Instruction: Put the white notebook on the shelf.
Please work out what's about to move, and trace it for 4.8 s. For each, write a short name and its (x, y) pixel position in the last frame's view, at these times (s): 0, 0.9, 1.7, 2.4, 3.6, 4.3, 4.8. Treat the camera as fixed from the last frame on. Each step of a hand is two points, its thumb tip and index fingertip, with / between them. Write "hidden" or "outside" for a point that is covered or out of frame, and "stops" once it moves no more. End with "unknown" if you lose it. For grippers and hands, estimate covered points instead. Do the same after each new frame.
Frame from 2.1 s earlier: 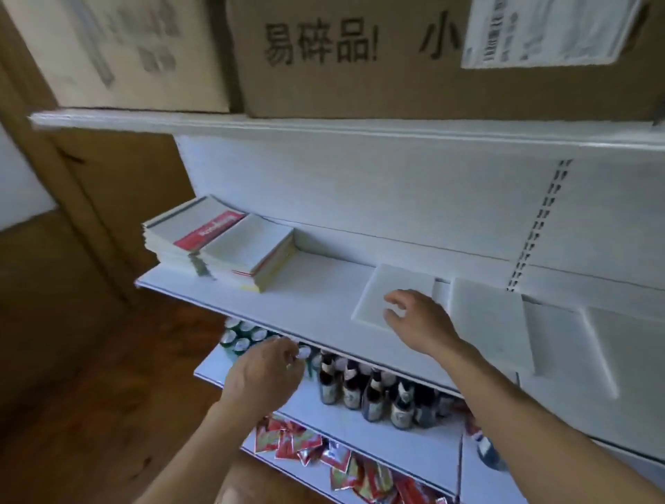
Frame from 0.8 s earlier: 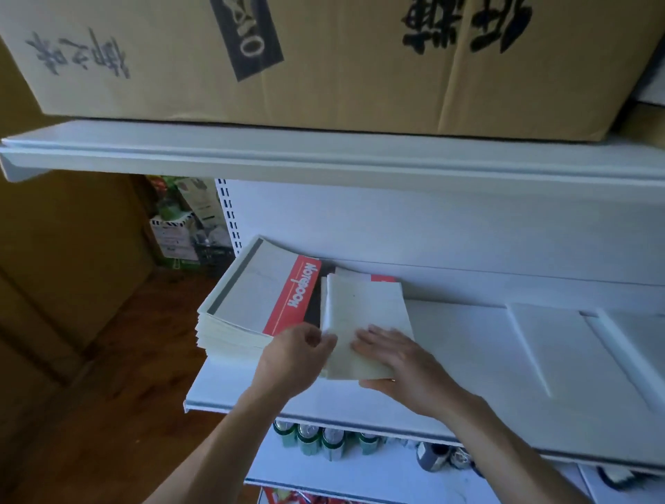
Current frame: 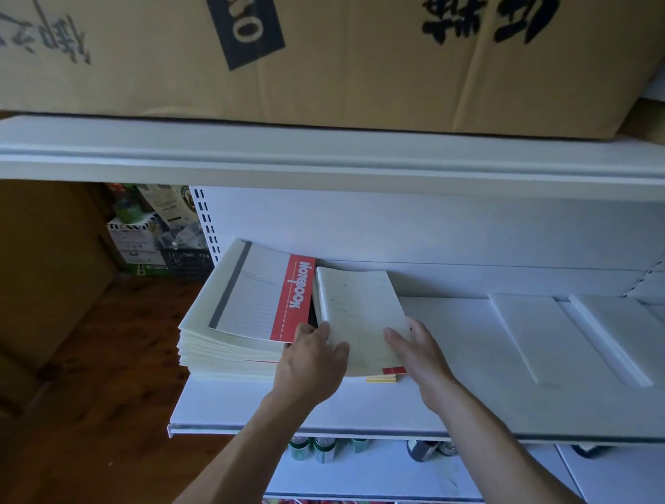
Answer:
bunch of white notebooks: (361, 317) (444, 313) (451, 336) (450, 337) (461, 324) stops
plain white notebook: hidden (353, 324) (353, 324) (353, 324) (353, 324) (372, 329) (434, 312)
red-striped notebook: hidden hidden (396, 376) (396, 376) (396, 376) (408, 380) (484, 385)
left hand: (341, 336)/(332, 334) (422, 354)/(420, 329) (449, 353)/(421, 328) (461, 385)/(436, 330) (405, 388)/(396, 401) (352, 369)/(353, 379) (424, 355)/(427, 333)
right hand: (387, 330)/(389, 319) (471, 356)/(468, 345) (489, 349)/(491, 342) (480, 379)/(478, 340) (407, 327)/(409, 322) (403, 348)/(409, 351) (475, 346)/(468, 339)

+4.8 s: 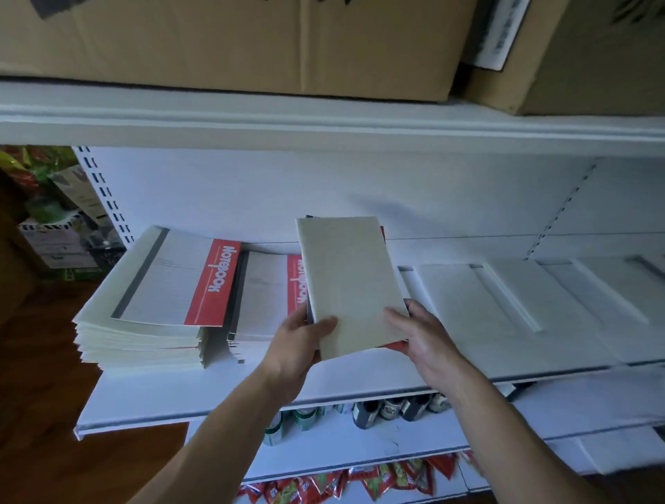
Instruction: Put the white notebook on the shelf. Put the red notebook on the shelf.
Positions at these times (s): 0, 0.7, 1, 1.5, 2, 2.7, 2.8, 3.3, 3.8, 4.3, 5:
plain white notebook: (351, 284) outside outside outside outside outside outside outside (638, 287) (634, 287) hidden
red-striped notebook: (393, 345) outside outside outside outside outside outside outside stops
left hand: (334, 322)/(336, 302) outside outside outside outside outside outside outside (635, 293)/(606, 278) (639, 290)/(607, 278) (567, 400)/(563, 417)
right hand: (383, 310)/(379, 305) outside outside outside outside outside outside outside outside outside/(659, 278) (554, 317)/(530, 306)

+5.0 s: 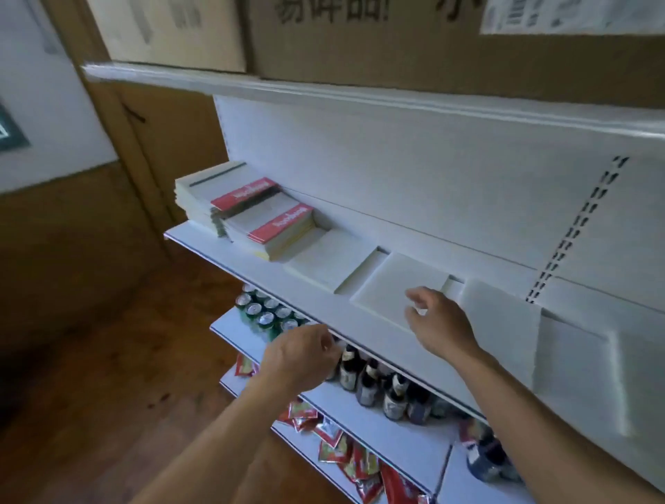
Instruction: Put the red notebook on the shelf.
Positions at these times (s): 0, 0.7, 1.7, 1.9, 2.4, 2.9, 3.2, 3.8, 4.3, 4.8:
bunch of red-striped notebooks: (270, 220) (270, 220) (275, 225) (279, 226) (280, 223) (332, 276) (485, 460) outside outside outside
left hand: (336, 341)/(325, 349) (203, 238)/(206, 241) (238, 239)/(252, 218) (244, 236)/(257, 216) (253, 214)/(262, 214) (305, 258)/(313, 265) (431, 423)/(451, 432) outside outside outside
right hand: (408, 304)/(404, 291) (244, 226)/(261, 215) (271, 237)/(273, 240) (274, 239)/(274, 238) (271, 243)/(275, 238) (325, 311)/(332, 303) outside outside outside outside

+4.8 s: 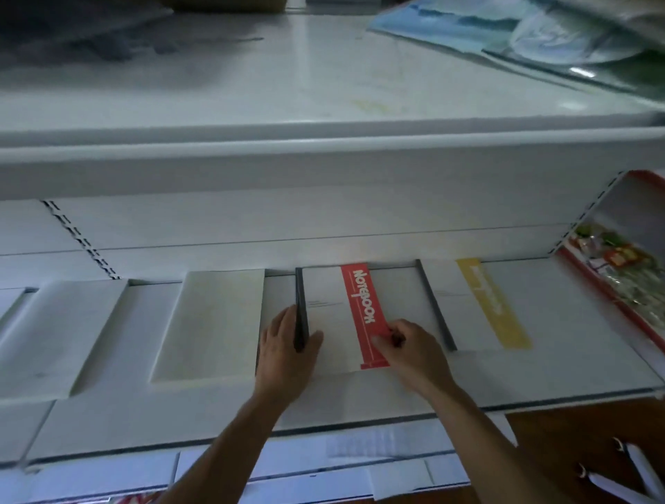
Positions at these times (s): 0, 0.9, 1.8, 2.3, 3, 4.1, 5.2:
left hand: (321, 329)/(304, 309) (321, 362)/(309, 313) (296, 369)/(280, 319) outside outside outside outside
right hand: (372, 333)/(376, 329) (359, 359)/(363, 329) (356, 345)/(372, 324) outside outside outside outside

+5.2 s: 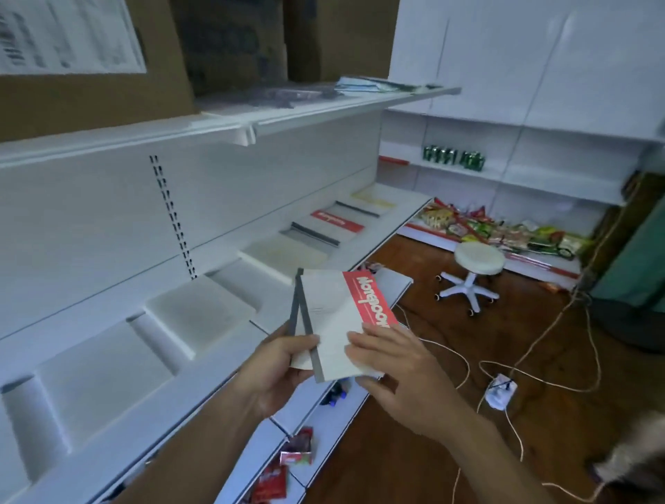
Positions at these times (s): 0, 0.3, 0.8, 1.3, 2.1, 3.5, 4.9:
bunch of red-striped notebooks: (343, 320) (392, 261) (410, 204) (383, 192) (374, 200) (367, 202) (367, 202)
left hand: (321, 342)/(325, 321) (374, 278)/(371, 258) (407, 210)/(400, 203) (384, 197)/(381, 198) (389, 211)/(365, 207) (341, 239)/(329, 245) outside
right hand: (354, 375)/(340, 343) (418, 264)/(428, 249) (425, 208)/(426, 211) (396, 185)/(394, 185) (400, 202)/(388, 193) (337, 219)/(331, 219) outside

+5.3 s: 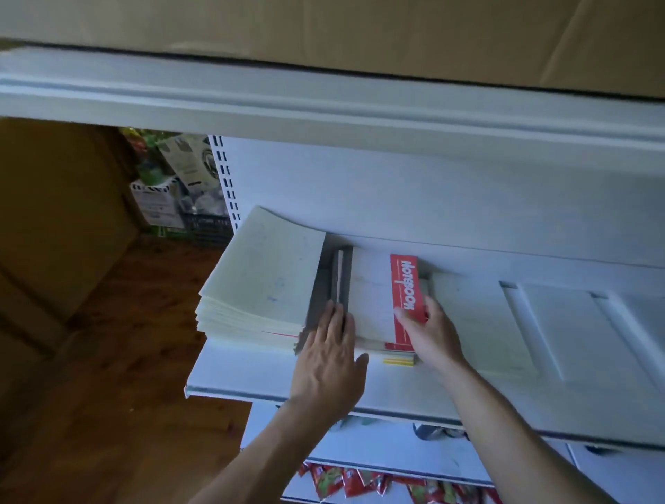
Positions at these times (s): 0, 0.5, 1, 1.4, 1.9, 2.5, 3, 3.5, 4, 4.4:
bunch of red-striped notebooks: (379, 299) (420, 298) (442, 287) (572, 353) outside outside outside outside outside outside
left hand: (368, 341)/(348, 296) (396, 327)/(386, 305) (412, 294)/(411, 288) (530, 348)/(545, 337) outside outside outside outside outside outside
right hand: (395, 307)/(407, 301) (436, 302)/(443, 302) (467, 305)/(462, 292) (595, 382)/(600, 365) outside outside outside outside outside outside

